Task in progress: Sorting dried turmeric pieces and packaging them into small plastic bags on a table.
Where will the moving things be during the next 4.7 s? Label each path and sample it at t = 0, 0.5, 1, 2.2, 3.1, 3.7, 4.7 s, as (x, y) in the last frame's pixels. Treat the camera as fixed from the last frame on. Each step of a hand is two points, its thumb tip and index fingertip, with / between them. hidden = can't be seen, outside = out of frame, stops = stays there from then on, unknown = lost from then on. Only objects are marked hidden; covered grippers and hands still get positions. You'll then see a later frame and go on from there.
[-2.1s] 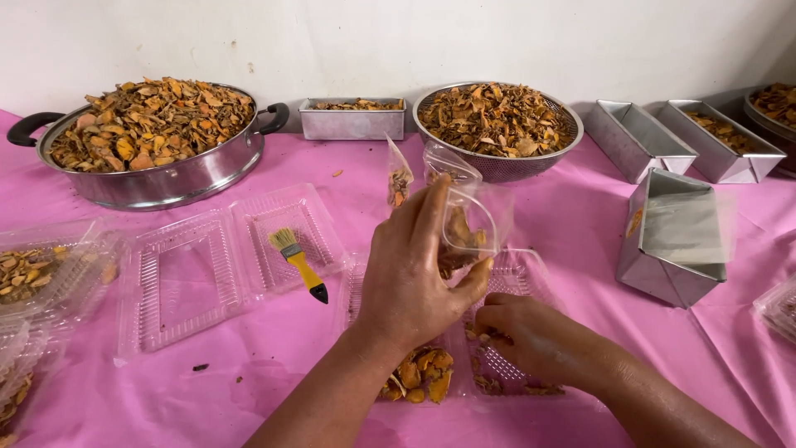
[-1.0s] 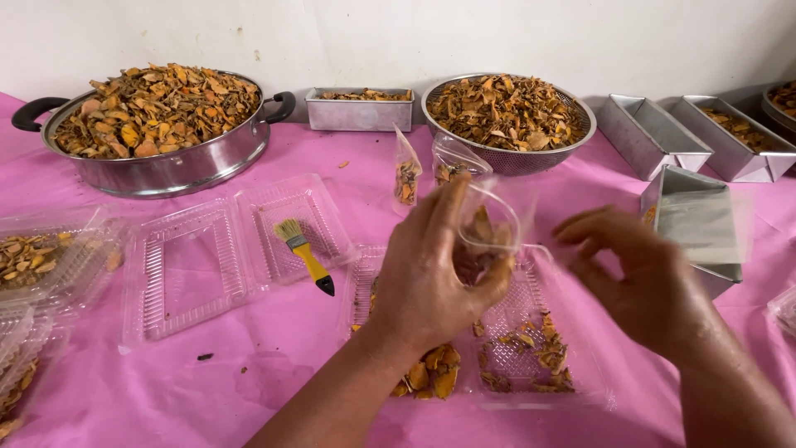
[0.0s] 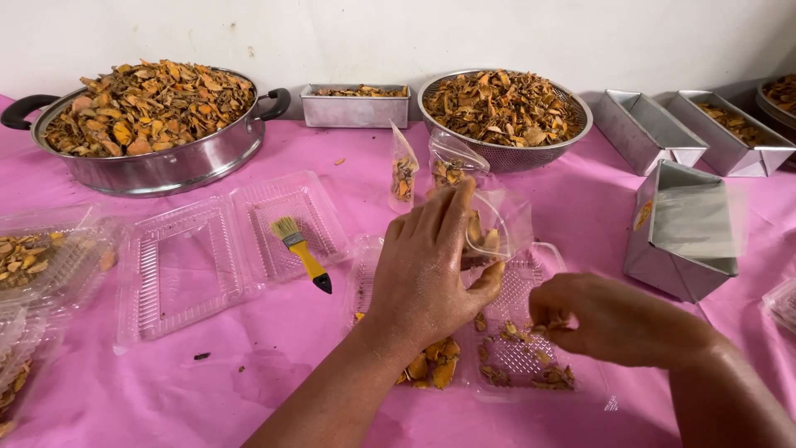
clear zip bag of dried turmeric pieces: (491, 230) (511, 256) (507, 242) (476, 215) (506, 259) (464, 204) (492, 224)
left hand: (500, 263)/(468, 181) (508, 291)/(498, 212) (518, 288)/(485, 192) (495, 245)/(447, 165) (510, 300)/(495, 209) (488, 232)/(432, 154) (507, 255)/(462, 170)
right hand: (550, 333)/(549, 333) (542, 261)/(546, 244) (563, 241)/(563, 226) (485, 344)/(471, 337) (527, 257)/(531, 238) (533, 325)/(508, 300) (497, 391)/(488, 366)

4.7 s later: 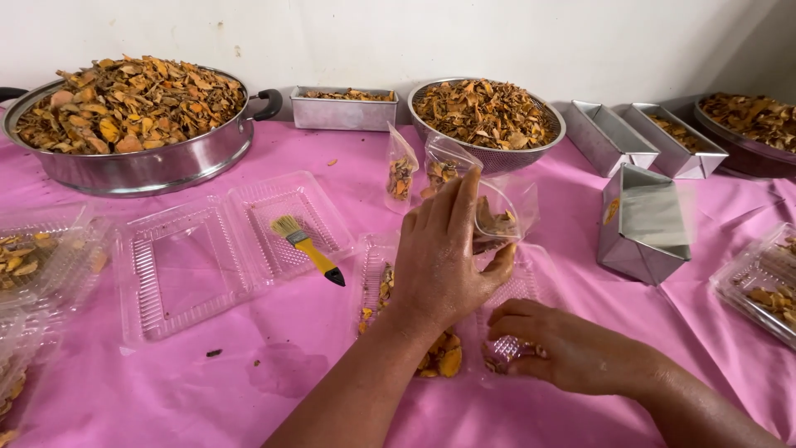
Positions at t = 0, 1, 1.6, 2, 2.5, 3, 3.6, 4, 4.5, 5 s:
clear zip bag of dried turmeric pieces: (500, 218) (514, 227) (512, 226) (509, 225) (498, 232) (502, 227) stops
left hand: (511, 246)/(474, 168) (518, 257)/(488, 182) (519, 259)/(487, 181) (519, 262)/(486, 184) (512, 259)/(478, 182) stops
right hand: (502, 371)/(492, 350) (538, 331)/(521, 332) (545, 366)/(549, 373) (553, 314)/(538, 307) (509, 214)/(505, 198) (556, 194)/(548, 181) (568, 353)/(558, 359) (544, 364)/(526, 346) (557, 377)/(528, 367) (549, 382)/(568, 389)

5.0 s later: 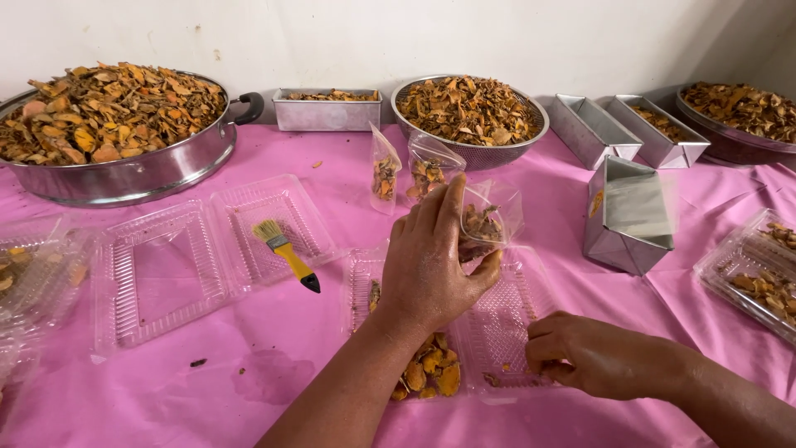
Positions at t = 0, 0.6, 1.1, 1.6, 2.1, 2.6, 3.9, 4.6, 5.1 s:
left hand: (496, 253)/(459, 176) (501, 266)/(472, 188) (503, 267)/(473, 189) (503, 259)/(469, 180) (496, 259)/(465, 181) (498, 261)/(464, 181) stops
right hand: (535, 375)/(554, 381) (545, 204)/(537, 195) (516, 214)/(504, 213) (556, 347)/(573, 345) (566, 360)/(566, 373) (546, 362)/(560, 368) (503, 353)/(523, 354) (525, 348)/(531, 353) (505, 356)/(528, 355)

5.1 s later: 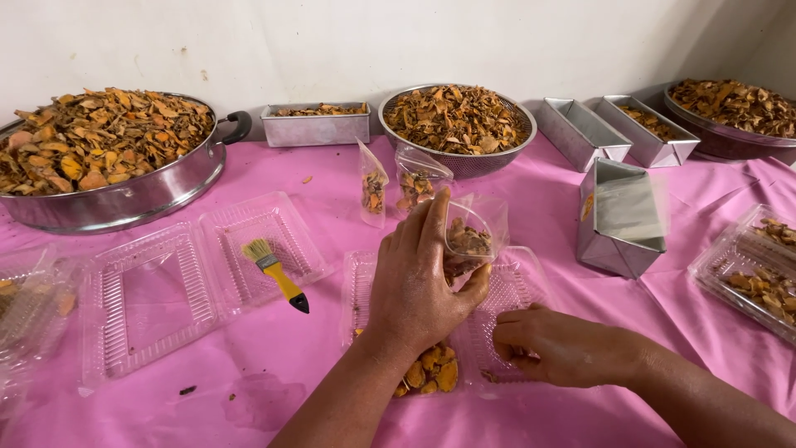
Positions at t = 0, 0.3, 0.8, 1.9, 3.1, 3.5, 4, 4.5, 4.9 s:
clear zip bag of dried turmeric pieces: (473, 234) (471, 236) (467, 240) (486, 225) (473, 245) (484, 217) (485, 277) (478, 246) (488, 211)
left hand: (485, 266)/(442, 188) (485, 272)/(441, 191) (483, 272)/(452, 199) (500, 277)/(427, 187) (487, 271)/(452, 196) (481, 246)/(441, 180) (460, 231)/(473, 223) (421, 208)/(432, 206) (429, 213)/(447, 209)
right hand: (500, 367)/(523, 365) (543, 272)/(540, 265) (472, 270)/(472, 259) (534, 224)/(508, 229) (476, 281)/(461, 291) (537, 199)/(516, 209) (515, 251)/(479, 262) (507, 217)/(480, 164) (493, 170)/(477, 143)

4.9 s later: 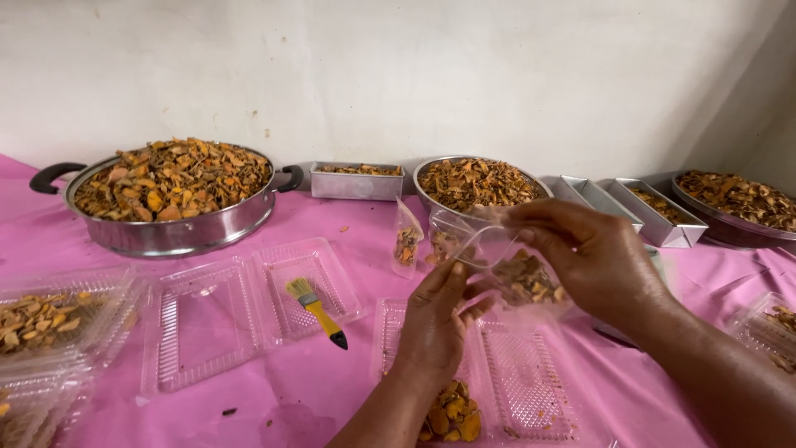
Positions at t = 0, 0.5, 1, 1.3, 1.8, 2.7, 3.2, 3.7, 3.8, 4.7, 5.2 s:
clear zip bag of dried turmeric pieces: (516, 271) (517, 282) (514, 303) (521, 309) (527, 319) (517, 327) (511, 317) (510, 312) (509, 313) (504, 311) (505, 308)
left hand: (464, 268)/(479, 266) (472, 276)/(472, 259) (493, 290)/(500, 277) (504, 297)/(505, 283) (501, 298)/(500, 295) (507, 309)/(504, 302) (501, 298)/(494, 296) (489, 290)/(491, 279) (489, 290)/(491, 280) (472, 286)/(475, 277) (468, 282)/(473, 274)
right hand: (523, 238)/(509, 214) (540, 245)/(532, 227) (532, 290)/(519, 269) (533, 297)/(520, 284) (532, 301)/(519, 295) (526, 310)/(519, 303) (534, 303)/(523, 291) (538, 288)/(535, 272) (540, 289)/(535, 272) (535, 282)/(524, 276) (543, 274)/(522, 273)

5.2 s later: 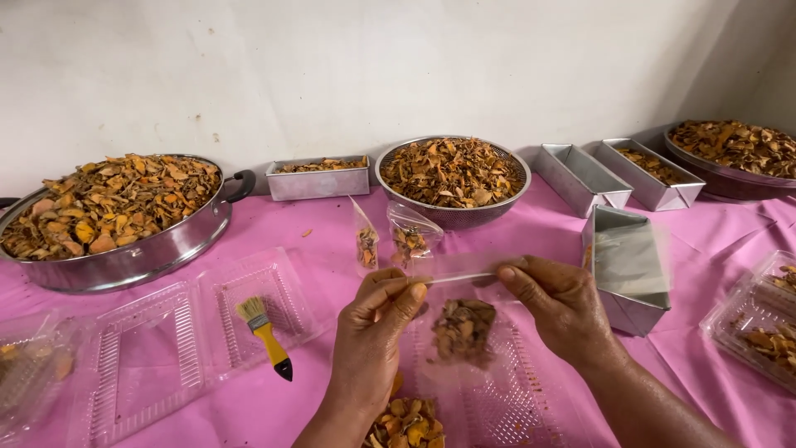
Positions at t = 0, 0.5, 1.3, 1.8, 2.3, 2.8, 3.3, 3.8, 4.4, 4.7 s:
clear zip bag of dried turmeric pieces: (464, 319) (478, 275) (502, 293) (392, 263) (420, 266) (461, 277) (460, 279) (436, 263) (436, 260) (448, 261)
left hand: (419, 294)/(426, 283) (439, 319)/(444, 295) (434, 307)/(456, 288) (352, 277)/(358, 247) (398, 307)/(407, 272) (436, 322)/(428, 280) (439, 321)/(437, 288) (421, 309)/(440, 296) (419, 297)/(439, 289) (439, 302)/(455, 301)
right hand: (505, 276)/(484, 274) (526, 254)/(508, 228) (524, 263)/(505, 254) (497, 282)/(484, 282) (466, 303)/(465, 305) (485, 297)/(490, 283) (487, 295)/(495, 283) (498, 286)/(500, 274) (493, 283)/(489, 278) (500, 273)/(495, 272)

